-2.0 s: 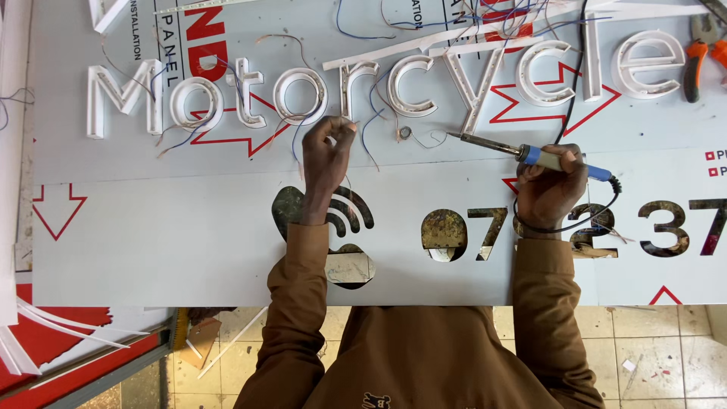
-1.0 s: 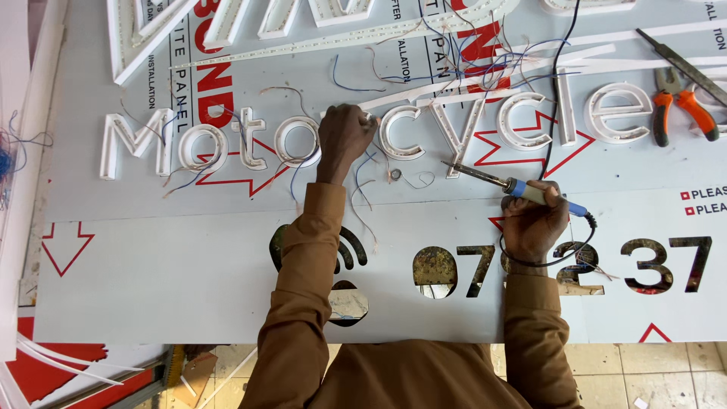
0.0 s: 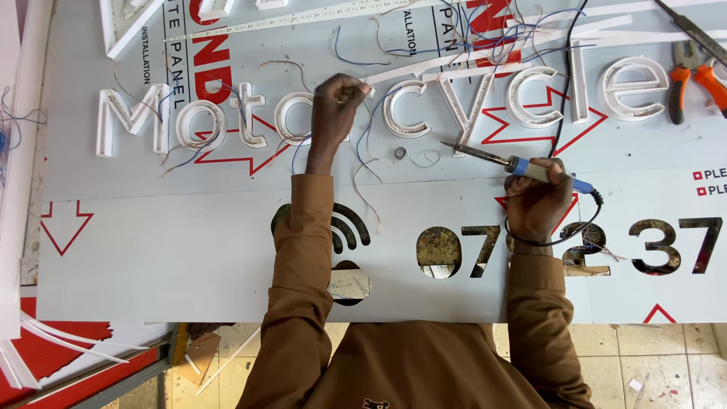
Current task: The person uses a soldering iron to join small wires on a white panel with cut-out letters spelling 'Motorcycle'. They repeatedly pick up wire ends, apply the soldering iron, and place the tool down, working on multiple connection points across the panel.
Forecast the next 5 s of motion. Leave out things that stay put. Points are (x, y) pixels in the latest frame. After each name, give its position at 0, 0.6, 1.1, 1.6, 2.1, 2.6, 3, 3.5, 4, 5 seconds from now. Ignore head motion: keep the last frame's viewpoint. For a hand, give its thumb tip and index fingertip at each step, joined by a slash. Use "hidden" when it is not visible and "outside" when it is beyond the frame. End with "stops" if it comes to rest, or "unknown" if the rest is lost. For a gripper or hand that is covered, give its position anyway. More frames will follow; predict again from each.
blue-handled soldering iron: (518, 166) (520, 166) (518, 167) (520, 165) (524, 167) (521, 172) (522, 179) (514, 181) stops
short brown wire: (370, 93) (363, 153) (339, 146) (357, 123) (429, 171) (416, 161) (434, 162) (432, 164) (427, 162) (425, 161)
left hand: (368, 87)/(364, 87) (360, 157)/(360, 158) (335, 154)/(337, 155) (358, 141)/(357, 142) (433, 188)/(432, 188) (414, 172)/(415, 171) (423, 175)/(425, 174) (425, 173)/(427, 173) (424, 172)/(424, 170) (420, 170)/(422, 167)
right hand: (555, 169)/(538, 162) (555, 171)/(538, 163) (555, 169)/(538, 164) (554, 166)/(538, 168) (557, 169)/(541, 172) (559, 175)/(542, 172) (561, 180)/(543, 177) (552, 181)/(536, 177) stops

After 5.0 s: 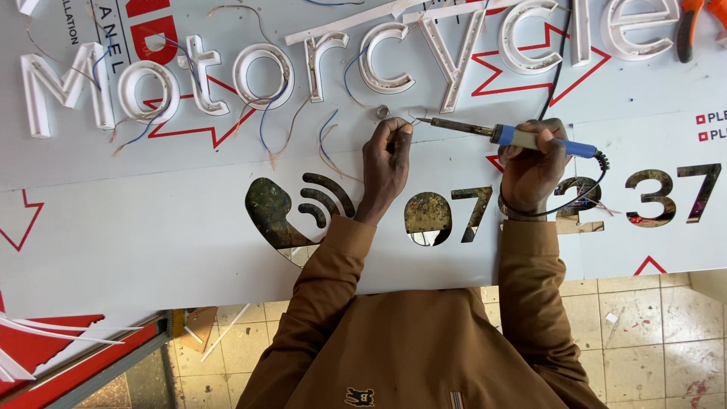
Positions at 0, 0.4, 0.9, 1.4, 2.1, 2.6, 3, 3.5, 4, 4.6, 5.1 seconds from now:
blue-handled soldering iron: (503, 134) (499, 133) (505, 132) (511, 129) (518, 128) (514, 131) (505, 135) (498, 134) (495, 134) (497, 133) (506, 131)
short brown wire: (409, 126) (408, 127) (409, 128) (406, 165) stops
short blue wire: (346, 74) (346, 74) (346, 74) (346, 74) (359, 57) (397, 126) (410, 127) (407, 124) (406, 123) (404, 122) (383, 150)
left hand: (404, 130)/(407, 126) (404, 130)/(406, 128) (403, 130)/(406, 128) (389, 122)/(385, 120) (341, 71)/(352, 65) (395, 129)/(394, 128) (408, 131)/(407, 132) (405, 126)/(405, 130) (404, 124)/(403, 128) (403, 124)/(403, 128) (396, 155)/(387, 144)

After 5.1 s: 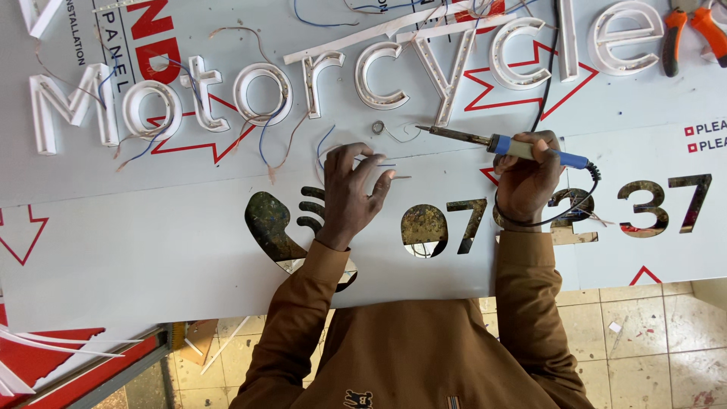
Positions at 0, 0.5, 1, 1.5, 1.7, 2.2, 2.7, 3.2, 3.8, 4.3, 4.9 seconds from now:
blue-handled soldering iron: (500, 144) (510, 130) (506, 124) (487, 143) (493, 147) (488, 147) (489, 148) (489, 147) (495, 142) (489, 131) (483, 132)
short blue wire: (381, 165) (363, 163) stops
short blue wire: (312, 24) (312, 24) outside (389, 144) (403, 144) (399, 140) (398, 140) (397, 139) (389, 160) (357, 155) (357, 155)
left hand: (392, 170)/(383, 159) (305, 30)/(303, 17) (306, 8)/(310, 2) (389, 146)/(389, 143) (398, 146)/(400, 145) (397, 143)/(397, 143) (395, 142)/(395, 144) (394, 141)/(395, 143) (389, 158)/(387, 155) (280, 90)/(278, 81) (249, 71)/(257, 67)
right hand: (541, 144)/(522, 139) (548, 139)/(527, 135) (544, 138)/(523, 125) (527, 144)/(508, 137) (535, 148)/(517, 143) (527, 145)/(510, 142) (527, 145)/(510, 143) (527, 144)/(510, 140) (536, 141)/(516, 137) (526, 140)/(507, 126) (523, 138)/(503, 125)

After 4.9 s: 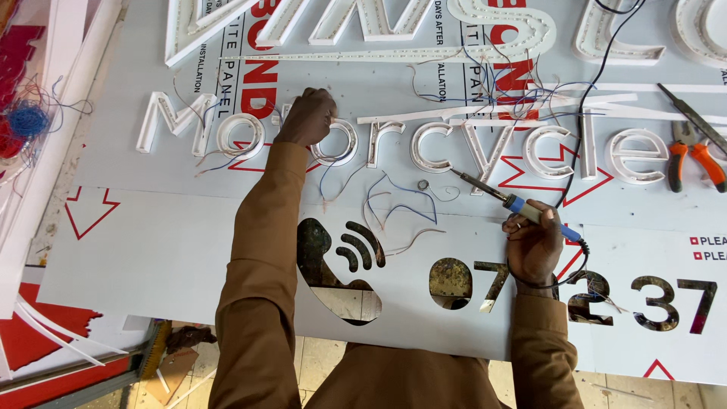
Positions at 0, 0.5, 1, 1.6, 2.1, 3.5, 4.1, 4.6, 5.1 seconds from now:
blue-handled soldering iron: (515, 203) (514, 205) (512, 207) (519, 218) (520, 218) (517, 217) (515, 217) (516, 217) (555, 208)
short brown wire: (327, 91) (386, 134) (427, 196) (448, 196) (448, 196) (444, 197) (442, 198) (442, 199) (432, 189)
left hand: (324, 120)/(332, 119) (379, 138)/(395, 133) (425, 200)/(430, 197) (444, 194)/(447, 193) (446, 198)/(446, 194) (442, 195)/(442, 194) (440, 196)/(441, 195) (439, 197)/(439, 196) (430, 190)/(432, 190)
right hand: (550, 213)/(532, 201) (550, 215)/(532, 202) (548, 214)/(530, 205) (554, 223)/(538, 217) (554, 222)/(538, 216) (550, 221)/(533, 216) (550, 221)/(533, 216) (551, 219)/(536, 215) (580, 225)/(577, 217)

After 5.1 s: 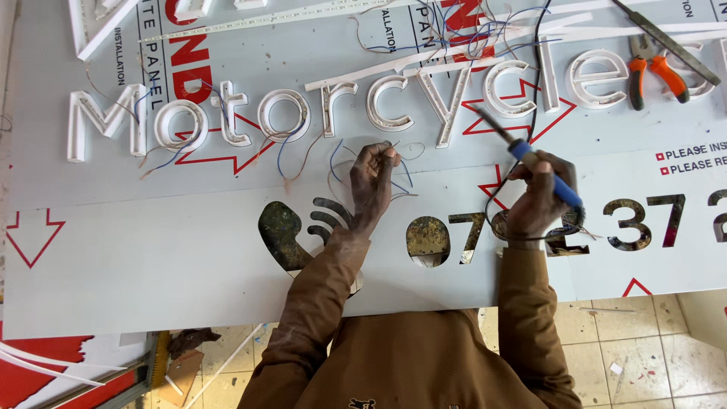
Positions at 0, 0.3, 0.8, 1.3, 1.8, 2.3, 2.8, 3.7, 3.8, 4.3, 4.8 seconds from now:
blue-handled soldering iron: (520, 150) (514, 147) (502, 134) (552, 123) (572, 105) (593, 100) (574, 104) (573, 107) (572, 108) (563, 109) (567, 117)
orange-handled pliers: (647, 65) (647, 65) (647, 65) (632, 76) (624, 124) (596, 119) (581, 127) (578, 129) (578, 129) (579, 117) (582, 146)
short brown wire: (394, 150) (477, 166) (513, 166) (564, 142) (593, 122) (608, 120) (591, 126) (588, 128) (588, 129) (582, 133) (582, 138)
left hand: (393, 152)/(395, 151) (462, 172)/(467, 170) (513, 149)/(513, 147) (562, 141)/(560, 137) (583, 124)/(580, 120) (607, 122)/(600, 122) (591, 129)/(582, 128) (585, 135)/(581, 131) (584, 135)/(581, 131) (574, 134)/(569, 132) (573, 139)/(568, 139)
right hand: (545, 164)/(542, 156) (508, 180)/(526, 159) (577, 157)/(584, 126) (623, 81)/(638, 65) (609, 126)/(587, 110) (577, 127)/(588, 91) (566, 134)/(572, 105) (564, 134)/(570, 110) (567, 133)/(572, 112) (569, 121)/(580, 114) (570, 152)/(575, 125)

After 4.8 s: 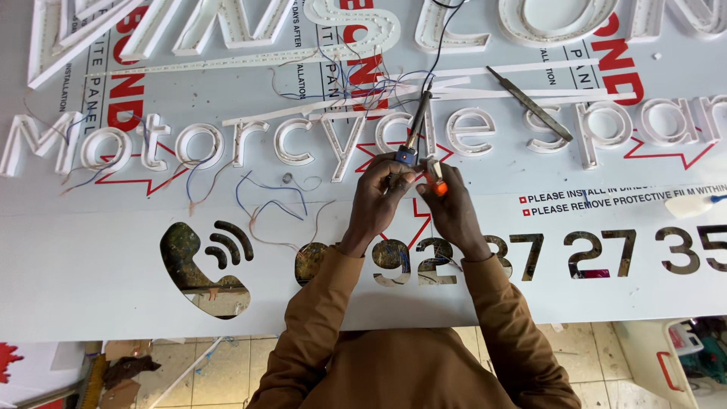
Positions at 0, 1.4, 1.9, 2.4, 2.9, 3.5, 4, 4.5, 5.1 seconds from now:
blue-handled soldering iron: (406, 156) (394, 151) (392, 163) (396, 171) (396, 175) (400, 178) stops
orange-handled pliers: (437, 182) (469, 173) stops
short brown wire: (290, 245) (290, 245) (290, 245) (290, 245) (290, 245) (305, 207) (230, 154) (208, 79) (213, 90)
short blue wire: (275, 202) (275, 202) (275, 202) (275, 202) (275, 202) (302, 209) (241, 155) (210, 72) (218, 90)
short blue wire: (279, 187) (279, 187) (279, 187) (279, 187) (279, 187) (315, 203) (244, 159) (200, 65) (220, 87)
short brown wire: (419, 174) (354, 174) (254, 186) hidden hidden hidden hidden hidden hidden
short blue wire: (237, 191) (237, 191) (237, 191) (237, 191) (268, 200) (301, 209) (248, 155) (214, 72) (222, 91)
short brown wire: hidden (232, 231) hidden hidden hidden (289, 211) (219, 156) (205, 81) (205, 95)
left hand: (411, 175)/(411, 174) (357, 171)/(360, 167) (255, 185)/(255, 183) (313, 248)/(319, 231) (270, 249)/(267, 189) (288, 207)/(288, 206) (227, 157)/(234, 154) (212, 78)/(219, 79) (201, 87)/(213, 91)
right hand: (420, 186)/(424, 164) (379, 198)/(377, 177) (374, 199)/(378, 182) (375, 205)/(383, 189) (375, 209)/(385, 192) (378, 211)/(388, 197) (381, 211)/(390, 197) stops

